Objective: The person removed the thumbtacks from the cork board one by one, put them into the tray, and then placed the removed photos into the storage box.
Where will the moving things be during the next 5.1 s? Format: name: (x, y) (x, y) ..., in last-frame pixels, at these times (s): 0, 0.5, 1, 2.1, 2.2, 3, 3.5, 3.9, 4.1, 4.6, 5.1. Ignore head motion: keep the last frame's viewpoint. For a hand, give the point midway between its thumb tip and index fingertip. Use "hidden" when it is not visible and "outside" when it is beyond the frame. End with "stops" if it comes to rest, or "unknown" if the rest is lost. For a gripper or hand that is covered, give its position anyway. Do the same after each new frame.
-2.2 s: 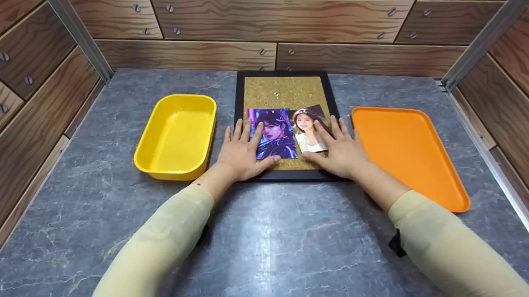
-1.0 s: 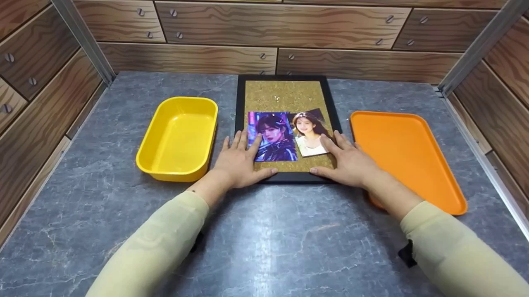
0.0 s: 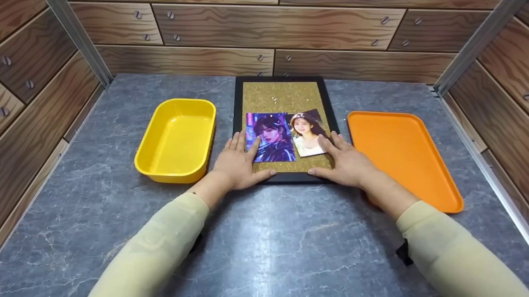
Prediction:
black-framed cork board: (283, 126) (284, 127) (285, 132) (286, 141) (286, 141) (286, 147) (286, 152) (286, 155) stops

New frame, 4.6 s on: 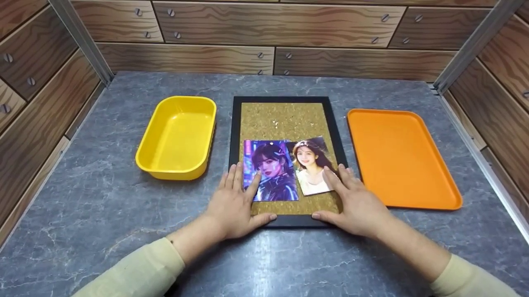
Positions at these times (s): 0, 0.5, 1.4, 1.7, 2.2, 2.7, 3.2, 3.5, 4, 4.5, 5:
left hand: (276, 195) (276, 195) (310, 203) stops

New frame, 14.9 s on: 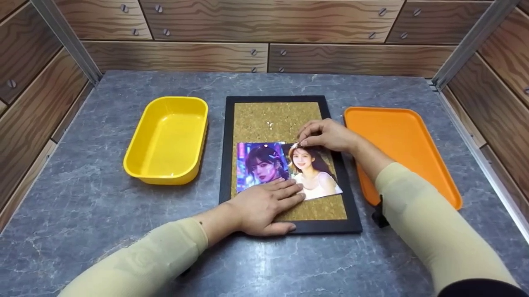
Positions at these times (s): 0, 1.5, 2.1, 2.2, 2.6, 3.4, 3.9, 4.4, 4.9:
small metal thumbtack: (299, 143) (306, 133) (322, 130) (325, 129) (336, 130) (350, 129) (359, 129) (365, 130) (371, 135)
right hand: (306, 147) (314, 139) (329, 136) (331, 135) (341, 135) (356, 133) (364, 134) (370, 135) (376, 140)

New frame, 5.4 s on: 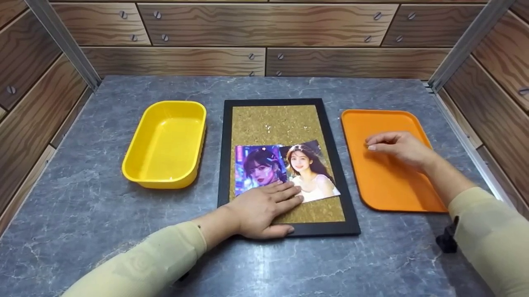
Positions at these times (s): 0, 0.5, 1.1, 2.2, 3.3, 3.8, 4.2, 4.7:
small metal thumbtack: (367, 146) (365, 149) (365, 151) (364, 152) (365, 157) stops
right hand: (372, 150) (370, 153) (369, 155) (368, 155) (369, 151) (369, 147) (369, 144) (369, 139)

